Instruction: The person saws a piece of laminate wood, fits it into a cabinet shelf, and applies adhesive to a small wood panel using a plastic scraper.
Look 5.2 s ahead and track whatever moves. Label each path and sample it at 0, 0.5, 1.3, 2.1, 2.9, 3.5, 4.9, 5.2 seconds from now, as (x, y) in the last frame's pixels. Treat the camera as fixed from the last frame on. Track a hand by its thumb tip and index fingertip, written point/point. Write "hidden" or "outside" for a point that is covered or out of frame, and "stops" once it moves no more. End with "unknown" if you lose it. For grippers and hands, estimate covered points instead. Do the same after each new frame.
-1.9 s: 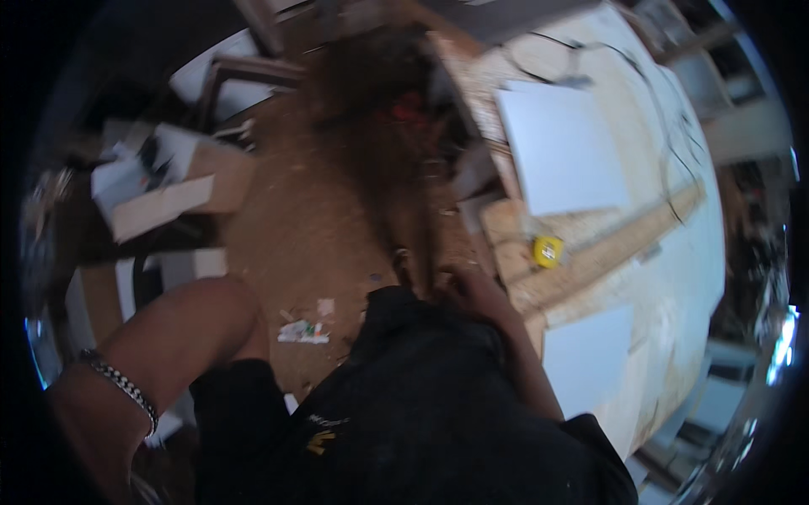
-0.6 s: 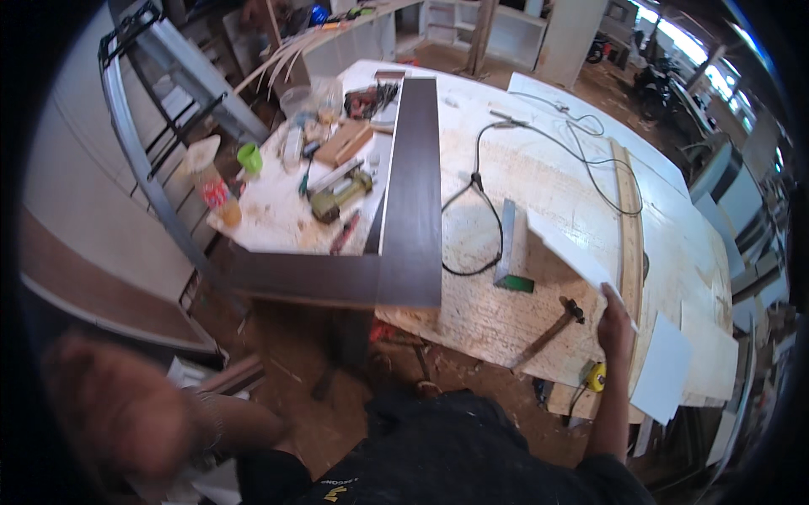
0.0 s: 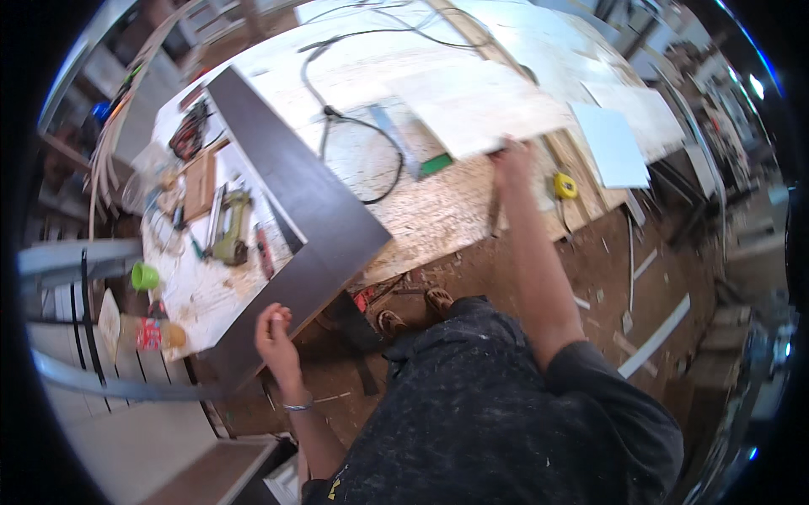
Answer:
square plywood panel with white laminate face: (478, 107) (448, 112) (448, 112) hidden hidden hidden hidden hidden
left hand: (278, 312)/(280, 302) (410, 243)/(416, 227) (627, 207)/(629, 187) (695, 173)/(694, 173) (665, 118)/(663, 113) (656, 79)/(655, 73) outside outside
right hand: (512, 136)/(517, 130) (528, 278)/(525, 276) (641, 285)/(636, 284) (663, 286)/(659, 288) (694, 165)/(692, 166) (668, 115)/(666, 118) outside outside

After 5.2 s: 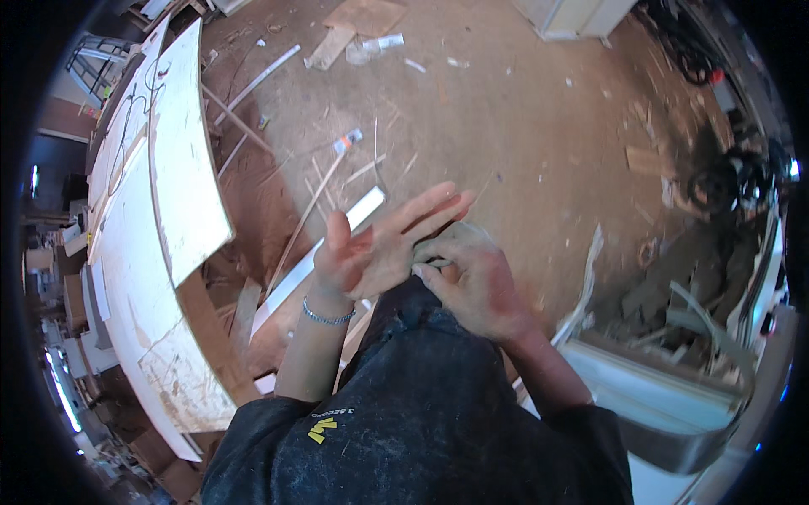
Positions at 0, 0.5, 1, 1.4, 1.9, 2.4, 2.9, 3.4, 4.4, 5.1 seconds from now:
left hand: (320, 202)/(454, 187) outside outside outside outside unknown
right hand: (423, 266)/(426, 252) outside outside outside outside outside outside outside outside outside

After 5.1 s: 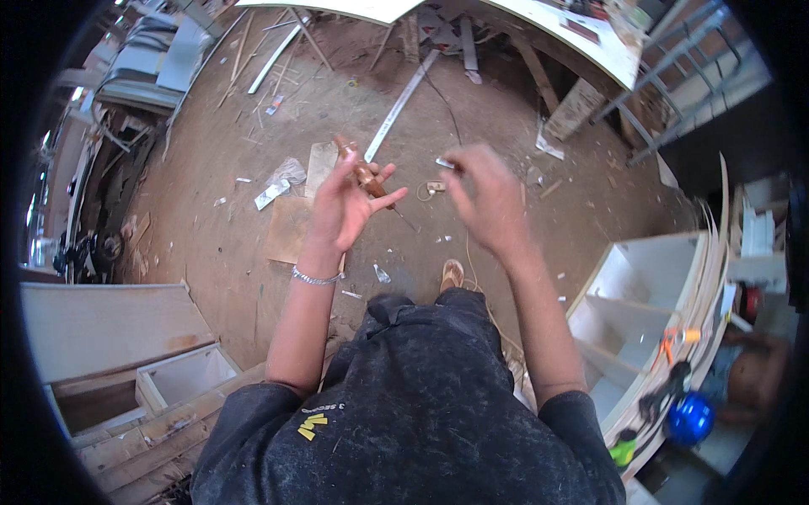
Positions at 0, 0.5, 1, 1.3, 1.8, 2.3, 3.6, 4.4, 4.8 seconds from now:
hand saw with wooden handle: (369, 181) (308, 10) outside outside outside outside outside outside outside
left hand: (352, 157)/(370, 143) (260, 61)/(320, 42) (224, 15)/outside outside outside outside outside outside outside
right hand: (446, 178)/(445, 162) (347, 75)/(345, 68) (288, 16)/(285, 11) outside outside outside outside outside outside

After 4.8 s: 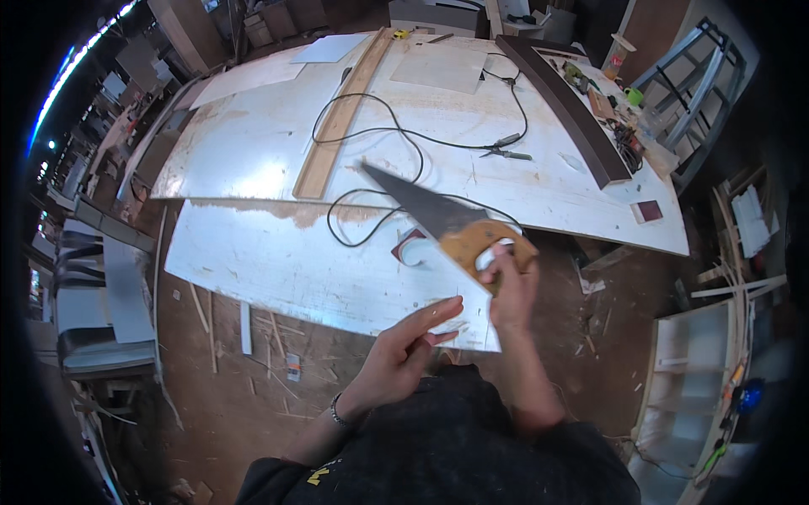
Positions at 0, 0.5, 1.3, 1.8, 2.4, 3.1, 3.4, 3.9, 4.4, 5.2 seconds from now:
square plywood panel with white laminate face: (439, 66) (439, 66) (440, 76) (429, 99) (509, 203) (545, 224) (534, 234) (554, 209) stops
hand saw with wooden handle: (453, 227) (523, 183) (532, 179) (536, 190) (657, 222) (597, 197) (587, 186) (583, 180) (583, 182) (579, 177)
left hand: (433, 339)/(452, 300) (412, 130)/(415, 124) (404, 84)/(393, 86) (366, 161)/(364, 149) (423, 273)/(421, 255) (492, 200)/(478, 189) (522, 180)/(507, 176) (528, 158)/(517, 167) stops
right hand: (495, 250)/(496, 250) (506, 238)/(510, 223) (512, 212)/(521, 219) (539, 229)/(549, 239) (680, 268)/(676, 265) (627, 233)/(624, 218) (616, 218)/(612, 202) (609, 212)/(603, 194) (609, 214)/(602, 195) (604, 212)/(600, 189)

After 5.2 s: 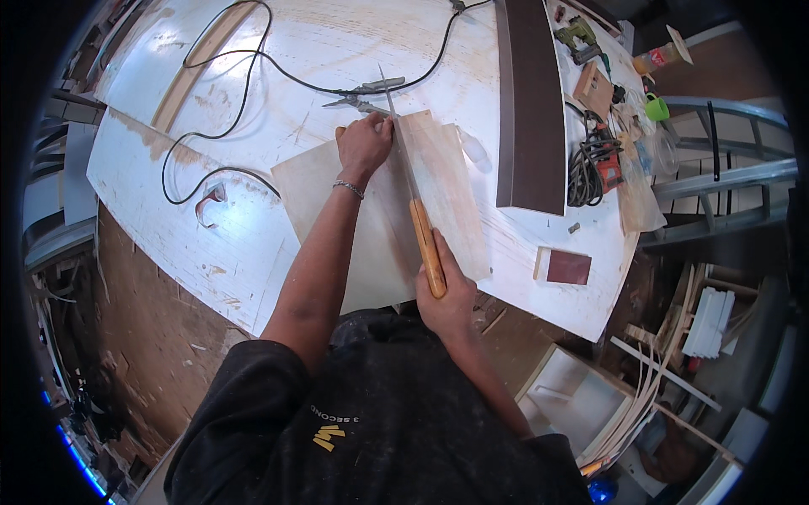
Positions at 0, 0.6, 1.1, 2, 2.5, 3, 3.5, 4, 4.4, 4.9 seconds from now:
square plywood panel with white laminate face: (383, 212) (385, 213) (382, 212) (378, 207) (379, 208) (377, 207) (374, 206) (365, 199) (252, 116) (264, 94)
hand saw with wooden handle: (415, 192) (437, 195) (431, 227) (421, 223) (424, 221) (425, 203) (425, 204) (422, 191) (320, 34) (346, 64)
left hand: (393, 120)/(383, 126) (399, 118)/(388, 122) (393, 116)/(382, 120) (374, 111)/(364, 118) (379, 112)/(368, 118) (384, 110)/(374, 117) (381, 110)/(373, 119) (370, 100)/(363, 111) outside (283, 24)/(271, 16)
right hand: (426, 267)/(442, 227) (446, 271)/(464, 237) (443, 302)/(457, 266) (441, 295)/(452, 254) (440, 293)/(454, 251) (441, 275)/(455, 233) (446, 282)/(457, 243) (445, 270)/(456, 230) (400, 198)/(410, 110) (394, 185)/(408, 128)

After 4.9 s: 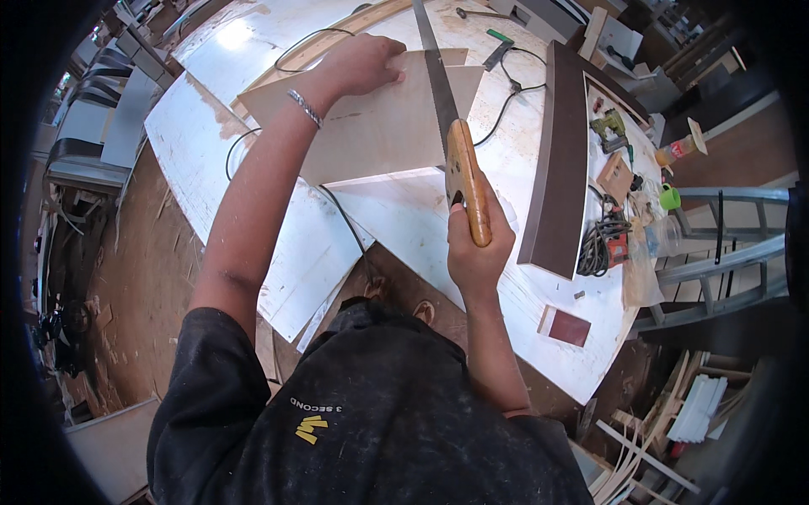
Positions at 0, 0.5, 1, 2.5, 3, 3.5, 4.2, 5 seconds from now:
square plywood panel with white laminate face: (369, 116) (370, 113) (366, 110) (243, 240) (242, 246) (226, 251) (217, 257) (215, 257)
hand saw with wooden handle: (449, 116) (444, 87) (445, 87) (232, 207) (192, 242) (180, 251) (170, 253) (165, 255)
left hand: (401, 69)/(391, 58) (405, 69)/(391, 58) (399, 60)/(384, 49) (184, 218)/(185, 214) (190, 242)/(195, 250) (191, 237)/(196, 243) stops
right hand: (460, 208)/(478, 172) (452, 184)/(472, 140) (454, 179)/(480, 143) (258, 278)/(266, 242) (206, 272)/(207, 248) (184, 278)/(188, 257) (169, 278)/(175, 257) (161, 277)/(169, 258)

